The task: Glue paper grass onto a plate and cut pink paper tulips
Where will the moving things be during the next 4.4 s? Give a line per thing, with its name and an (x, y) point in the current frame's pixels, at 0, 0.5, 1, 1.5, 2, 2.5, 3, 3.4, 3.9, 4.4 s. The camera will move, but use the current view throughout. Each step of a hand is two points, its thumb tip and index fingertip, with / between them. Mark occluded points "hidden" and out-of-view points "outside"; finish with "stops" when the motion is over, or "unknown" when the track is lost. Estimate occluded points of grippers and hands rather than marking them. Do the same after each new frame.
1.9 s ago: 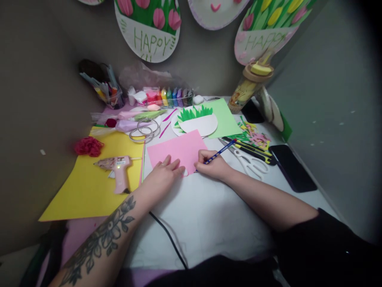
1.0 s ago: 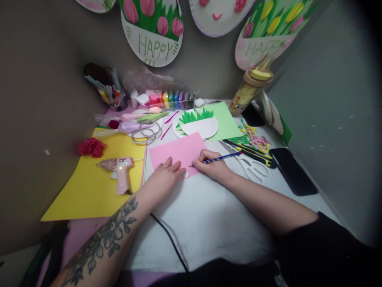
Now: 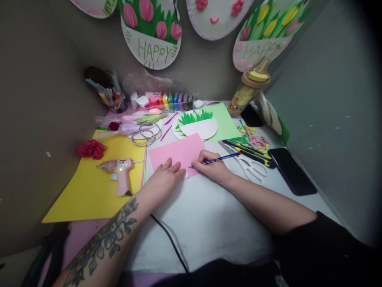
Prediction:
right hand: (192, 162)/(202, 165) (193, 161)/(202, 165) (195, 160)/(203, 164) (196, 160)/(204, 165) (196, 160)/(205, 165) (198, 161)/(206, 165) (198, 161)/(206, 164) (199, 162)/(207, 164) stops

